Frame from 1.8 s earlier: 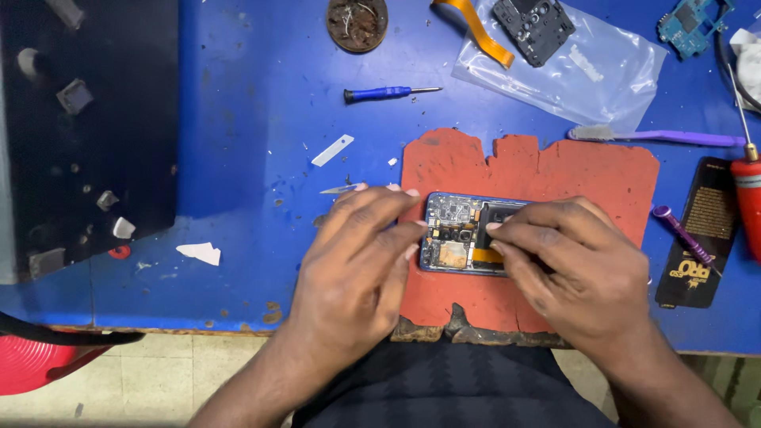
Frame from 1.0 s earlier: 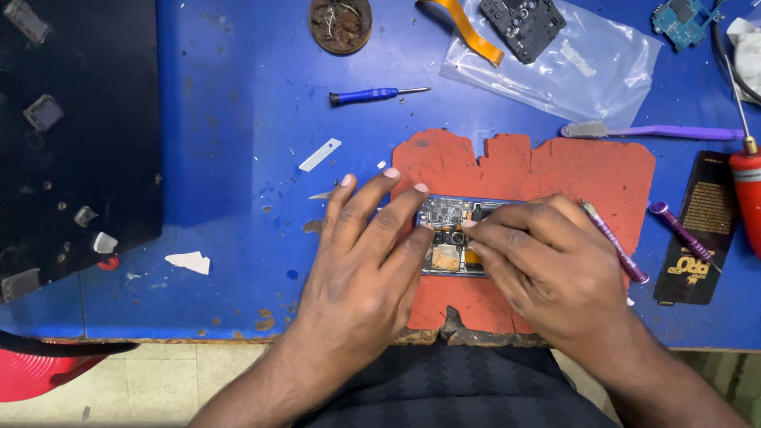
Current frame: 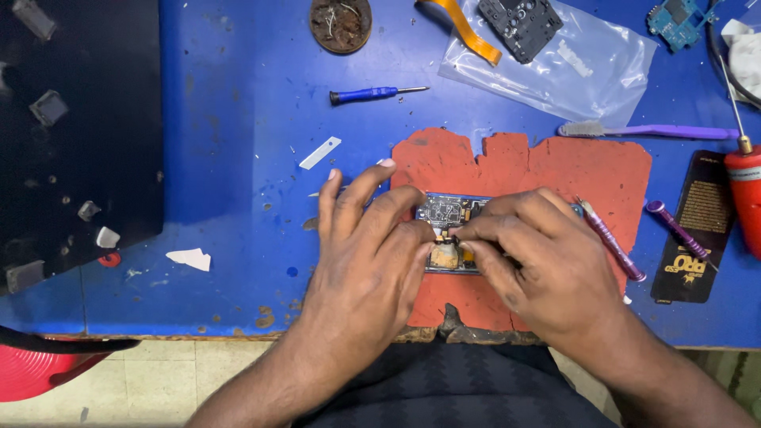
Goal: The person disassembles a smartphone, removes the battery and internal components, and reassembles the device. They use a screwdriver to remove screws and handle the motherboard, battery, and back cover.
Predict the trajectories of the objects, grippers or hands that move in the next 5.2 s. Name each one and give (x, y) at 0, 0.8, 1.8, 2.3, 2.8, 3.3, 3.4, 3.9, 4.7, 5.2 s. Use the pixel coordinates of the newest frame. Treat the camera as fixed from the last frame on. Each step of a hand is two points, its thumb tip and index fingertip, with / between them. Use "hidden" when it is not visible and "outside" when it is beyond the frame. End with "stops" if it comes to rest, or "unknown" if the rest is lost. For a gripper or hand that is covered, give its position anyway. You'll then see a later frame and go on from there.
left hand: (423, 254)/(425, 235) (430, 265)/(433, 236) (415, 257)/(422, 233) (405, 259)/(415, 237) (419, 261)/(419, 238) (415, 272)/(419, 247) (410, 275)/(418, 249) (401, 281)/(413, 247) (409, 299)/(422, 259) (408, 297)/(422, 257)
right hand: (470, 246)/(471, 227) (479, 247)/(478, 238) (483, 270)/(470, 248) (481, 276)/(467, 250) (484, 292)/(465, 252) (482, 292)/(462, 255) (479, 291)/(462, 255) (478, 287)/(461, 255) (479, 272)/(460, 238) (485, 267)/(461, 231)

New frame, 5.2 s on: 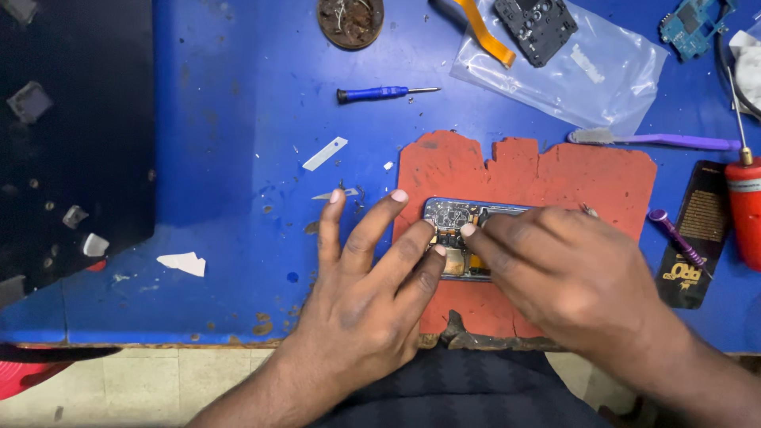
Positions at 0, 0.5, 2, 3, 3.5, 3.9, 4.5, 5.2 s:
small black camera module: hidden hidden hidden (540, 245) (495, 262) (480, 282) (482, 274) (491, 291)
left hand: (416, 297)/(432, 256) (413, 300)/(430, 257) (410, 288)/(440, 256) (399, 301)/(428, 276) (476, 282)/(478, 267) (459, 289)/(465, 279) (479, 275)/(479, 261) (486, 298)/(483, 287)
right hand: (497, 267)/(474, 231) (483, 274)/(459, 234) (683, 228)/(691, 218) (551, 254)/(555, 241) (512, 263)/(511, 248) (500, 286)/(507, 275) (493, 287)/(511, 272) (491, 289)/(516, 280)

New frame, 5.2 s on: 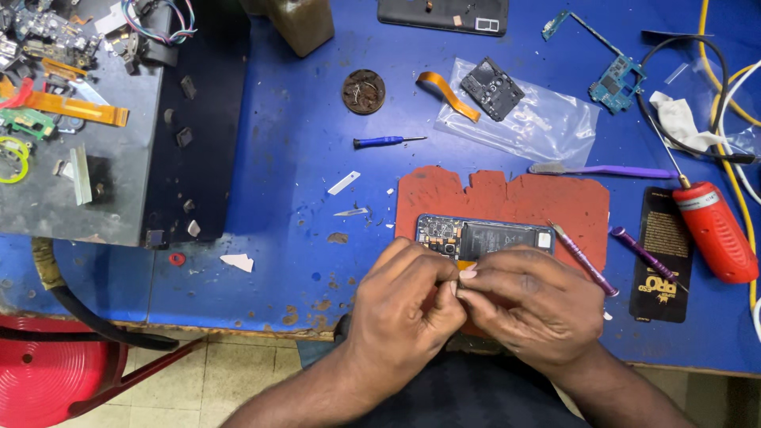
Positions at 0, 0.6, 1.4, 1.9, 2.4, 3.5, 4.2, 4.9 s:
small black camera module: (458, 283) (474, 292) (483, 274) (472, 262) hidden (429, 256) (430, 251) (431, 245)
left hand: (454, 287)/(449, 275) (475, 288)/(473, 282) (474, 282)/(477, 267) (341, 258)/(328, 272) (374, 268)/(376, 245) (404, 286)/(415, 248) (411, 279)/(433, 245) (402, 273)/(428, 239)
right hand: (461, 286)/(475, 273) (476, 308)/(490, 285) (495, 281)/(491, 272) (490, 260)/(475, 246) (461, 271)/(427, 245) (454, 273)/(442, 255) (459, 296)/(445, 261) (467, 287)/(444, 261)

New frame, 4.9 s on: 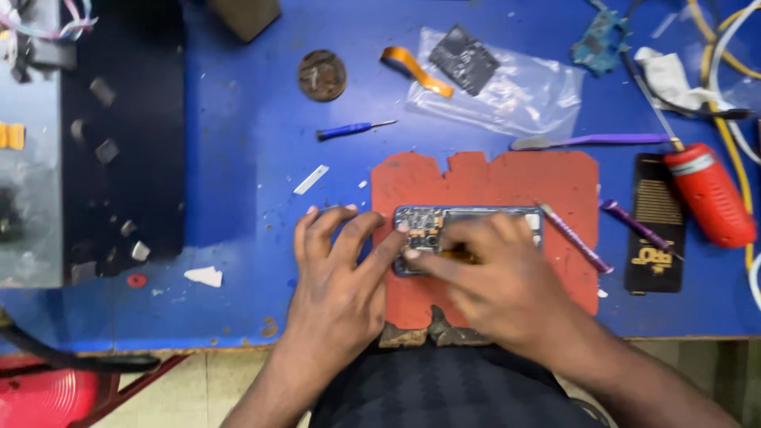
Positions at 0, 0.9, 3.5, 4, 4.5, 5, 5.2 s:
tiny camera module with connector: hidden hidden hidden (434, 289) (457, 311) (443, 304) (438, 301)
left hand: (376, 271)/(400, 234) (387, 279)/(396, 254) (361, 258)/(367, 226) (432, 290)/(433, 265) (445, 300)/(444, 284) (445, 406)/(440, 353) (393, 360)/(395, 330)
right hand: (446, 281)/(418, 256) (519, 235)/(501, 219) (465, 61)/(463, 62) (465, 273)/(479, 249) (471, 292)/(489, 265) (481, 355)/(511, 338) (485, 375)/(524, 367)

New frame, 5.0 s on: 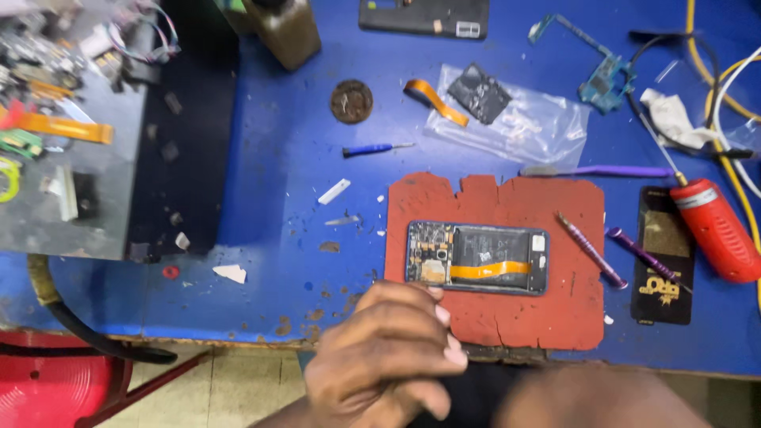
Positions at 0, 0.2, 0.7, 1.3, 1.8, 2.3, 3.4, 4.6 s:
tiny camera module with connector: (451, 305) (449, 303) (444, 300) (442, 292) (407, 272) (403, 268) (409, 262) hidden
left hand: (450, 400)/(447, 353) (405, 356)/(407, 331) (435, 301)/(434, 287) (431, 296)/(430, 280) (363, 267)/(366, 253) (386, 305)/(397, 274) (401, 311)/(401, 281) (391, 291)/(400, 261)
right hand: (487, 364)/(515, 348) (490, 382)/(527, 375) (464, 293)/(481, 272) (462, 287)/(486, 265) (422, 297)/(428, 291) (440, 281)/(434, 272) (447, 284)/(432, 263) outside

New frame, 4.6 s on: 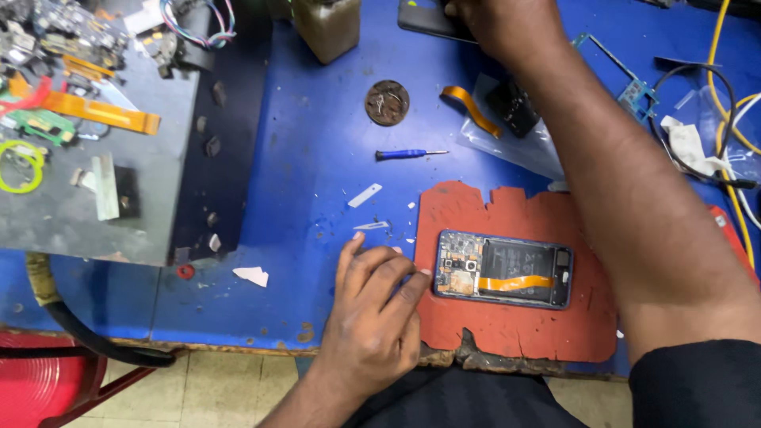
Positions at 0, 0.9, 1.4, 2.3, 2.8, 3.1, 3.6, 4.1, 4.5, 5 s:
tiny camera module with connector: hidden (546, 289) (591, 403) (482, 367) (459, 323) (430, 285) (430, 287) (432, 287) (441, 283) hidden
left hand: (408, 304)/(422, 273) (448, 317)/(461, 296) (559, 392)/(560, 371) (464, 363)/(456, 348) (434, 321)/(439, 302) (409, 297)/(411, 276) (400, 297)/(409, 276) (400, 303)/(412, 279) (407, 296)/(422, 274) (462, 311)/(468, 269)
right hand: (451, 5)/(463, 6) (550, 282)/(546, 260) (578, 391)/(621, 372) (492, 367)/(487, 363) (471, 324)/(466, 319) (451, 297)/(443, 283) (458, 295)/(447, 279) (458, 316)/(442, 290) (521, 267)/(514, 248) (523, 302)/(530, 253)

